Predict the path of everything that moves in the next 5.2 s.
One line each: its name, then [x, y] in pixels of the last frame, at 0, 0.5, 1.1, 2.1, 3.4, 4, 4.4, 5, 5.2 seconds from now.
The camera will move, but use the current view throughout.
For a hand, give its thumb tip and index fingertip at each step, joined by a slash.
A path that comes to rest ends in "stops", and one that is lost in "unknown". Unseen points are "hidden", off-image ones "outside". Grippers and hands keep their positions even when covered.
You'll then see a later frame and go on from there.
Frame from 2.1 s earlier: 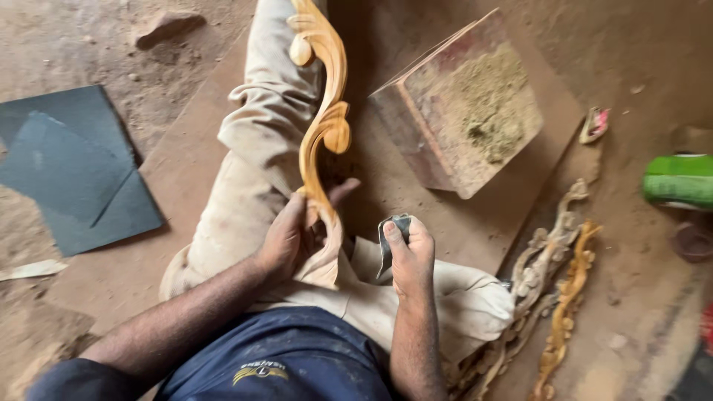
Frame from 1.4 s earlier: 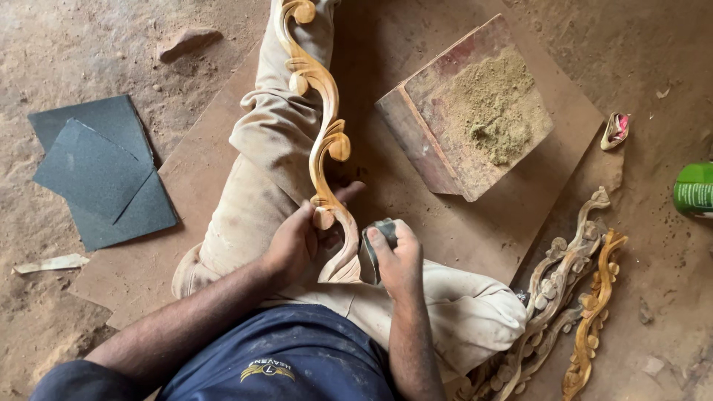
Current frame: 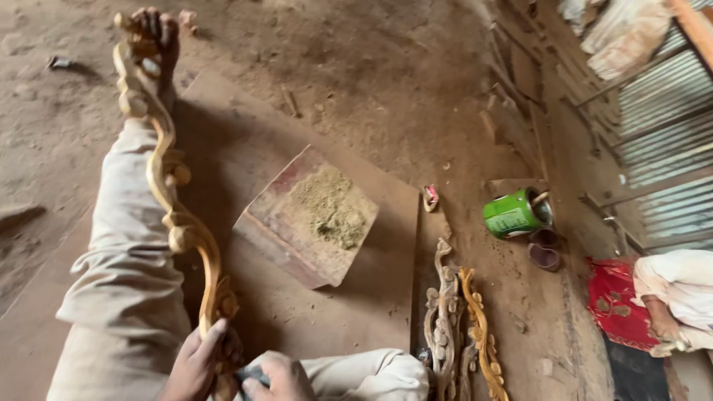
long golden carved wooden vine trim: [192, 228] [193, 236] [202, 236] [275, 232] [273, 226] stops
small folded gray sandpaper piece: [252, 376] outside outside [261, 369] [266, 375] [246, 378] [252, 382] [260, 371] [257, 363]
left hand: [221, 324]/[229, 341] [214, 336]/[215, 362] [223, 315]/[229, 339] [258, 304]/[257, 328] stops
right hand: [248, 385]/[252, 376] [244, 374]/[243, 370] [244, 377]/[242, 370] [249, 355]/[268, 361] [264, 364]/[275, 366] [233, 364]/[254, 363] [241, 369]/[266, 368] [252, 364]/[274, 367] [246, 364]/[265, 362]

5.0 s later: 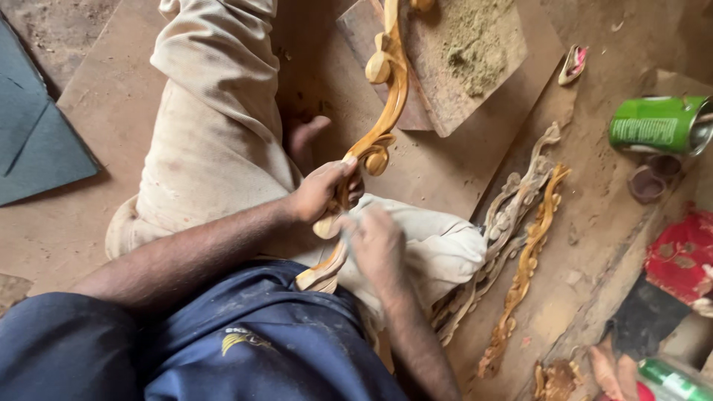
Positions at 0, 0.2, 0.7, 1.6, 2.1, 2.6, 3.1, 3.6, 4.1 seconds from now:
small folded gray sandpaper piece: [348, 232] [349, 226] [330, 251] [350, 234] [379, 231] [349, 231] [346, 235] [353, 231] [358, 212]
left hand: [355, 161]/[351, 184] [355, 161]/[351, 184] [339, 145]/[356, 175] [318, 138]/[353, 182] [316, 136]/[350, 187] [319, 137]/[353, 188] [323, 138]/[358, 188] [322, 137]/[356, 190] [331, 146]/[358, 195]
right hand: [341, 222]/[362, 232] [338, 223]/[356, 227] [320, 237]/[341, 238] [344, 218]/[343, 229] [368, 222]/[371, 219] [347, 229]/[338, 215] [346, 237]/[335, 219] [347, 228]/[341, 218] [347, 212]/[358, 208]

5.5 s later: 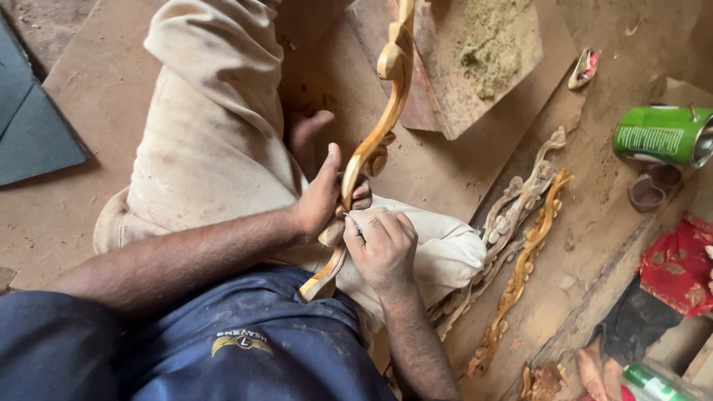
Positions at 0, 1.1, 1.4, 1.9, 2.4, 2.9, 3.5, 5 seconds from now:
long golden carved wooden vine trim: [401, 69] [393, 73] [397, 65] [394, 82] [401, 74] [401, 82] [396, 86] [402, 61]
small folded gray sandpaper piece: [354, 226] [342, 215] [376, 236] [358, 223] [386, 169] [386, 179] [386, 177] [404, 147]
left hand: [330, 144]/[356, 186] [323, 151]/[352, 195] [327, 149]/[350, 194] [319, 151]/[362, 184] [327, 163]/[353, 200] [351, 165]/[349, 195] [359, 157]/[364, 158] [364, 149]/[363, 163]
right hand: [351, 220]/[356, 218] [347, 225]/[342, 211] [373, 219]/[375, 212] [342, 199]/[353, 195] [376, 149]/[382, 153] [384, 128]/[391, 129] [383, 134]/[394, 141] [398, 111]/[409, 114]

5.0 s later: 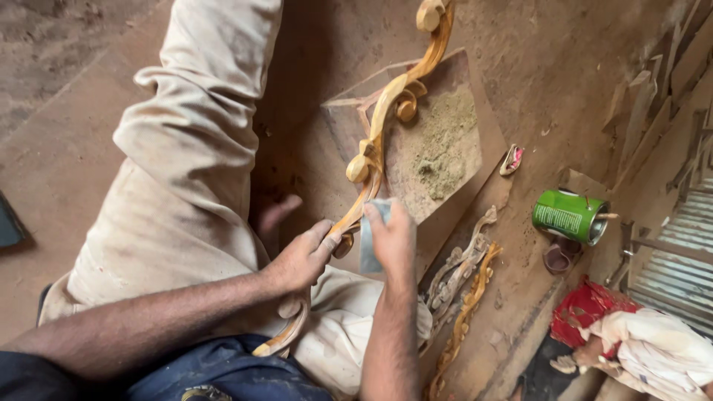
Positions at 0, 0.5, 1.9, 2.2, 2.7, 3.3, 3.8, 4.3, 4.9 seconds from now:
long golden carved wooden vine trim: [374, 158] [375, 152] [367, 161] [369, 160] [371, 167] [388, 165] [378, 155] stops
small folded gray sandpaper piece: [373, 234] [374, 204] [371, 220] [366, 230] [320, 287] [351, 203] [362, 203] [365, 210] [369, 219]
left hand: [337, 235]/[334, 245] [335, 240]/[333, 244] [323, 225]/[322, 251] [314, 220]/[321, 256] [315, 227]/[331, 228] [362, 219]/[352, 204] [365, 210]/[348, 198] [353, 223]/[334, 212] [375, 229]/[362, 213]
right hand: [369, 202]/[379, 203] [372, 188]/[380, 191] [375, 196]/[376, 198] [354, 216]/[363, 222] [325, 256]/[327, 255] [336, 259]/[342, 223] [316, 257]/[315, 233] [322, 261]/[328, 231] [317, 258]/[324, 229]

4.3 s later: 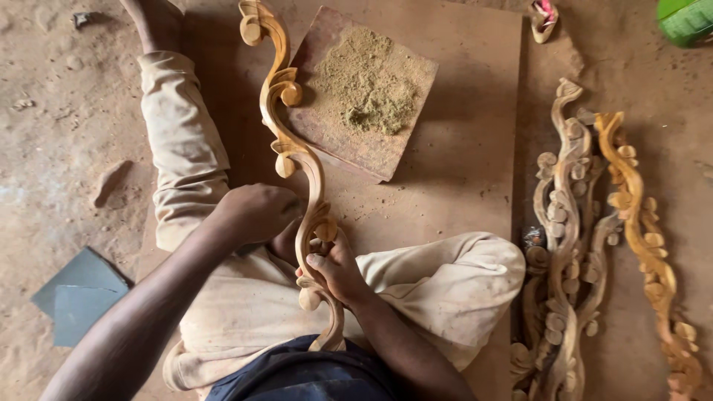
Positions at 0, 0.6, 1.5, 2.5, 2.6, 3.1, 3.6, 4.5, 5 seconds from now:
small folded gray sandpaper piece: [322, 195] [322, 201] [298, 205] [281, 205] [285, 199] [287, 221] [307, 210] [302, 265] [298, 232]
left hand: [301, 212]/[288, 213] [333, 205]/[314, 199] [325, 209]/[303, 201] [306, 211]/[298, 208] [305, 202]/[293, 198] [302, 228]/[289, 225] [318, 213]/[298, 217] [317, 257]/[305, 255] [319, 240]/[306, 219]
right hand: [311, 256]/[312, 230] [311, 256]/[315, 231] [305, 255]/[306, 229] [303, 255]/[305, 233] [302, 256]/[304, 233] [306, 256]/[308, 230] [299, 269]/[299, 249] [343, 230]/[301, 239] [349, 230]/[304, 239]

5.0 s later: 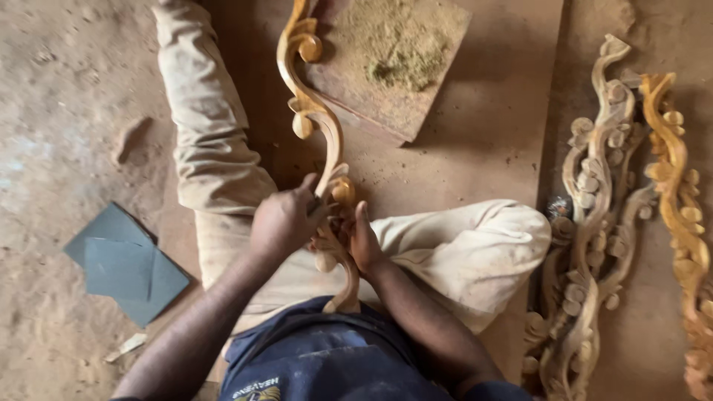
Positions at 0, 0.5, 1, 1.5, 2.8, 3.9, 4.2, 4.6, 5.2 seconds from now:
long golden carved wooden vine trim: [321, 116] [322, 116] [326, 117] [327, 118] [327, 125] [327, 123] [323, 118] [284, 109] [254, 112]
small folded gray sandpaper piece: [314, 207] [318, 202] [321, 198] hidden [344, 196] [327, 203] [332, 218] [340, 238] [341, 205]
left hand: [335, 216]/[322, 193] [353, 255]/[333, 257] [331, 202]/[319, 181] [327, 195]/[320, 180] [345, 194]/[345, 185] [330, 208]/[325, 198] [334, 224]/[331, 217] [321, 246]/[322, 243] [268, 137]/[315, 141]
right hand: [367, 205]/[322, 214] [368, 194]/[318, 203] [369, 198]/[317, 208] [367, 202]/[321, 208] [371, 207]/[318, 222] [375, 211]/[325, 217] [374, 208]/[332, 214] [363, 234]/[357, 221] [330, 203]/[337, 201]

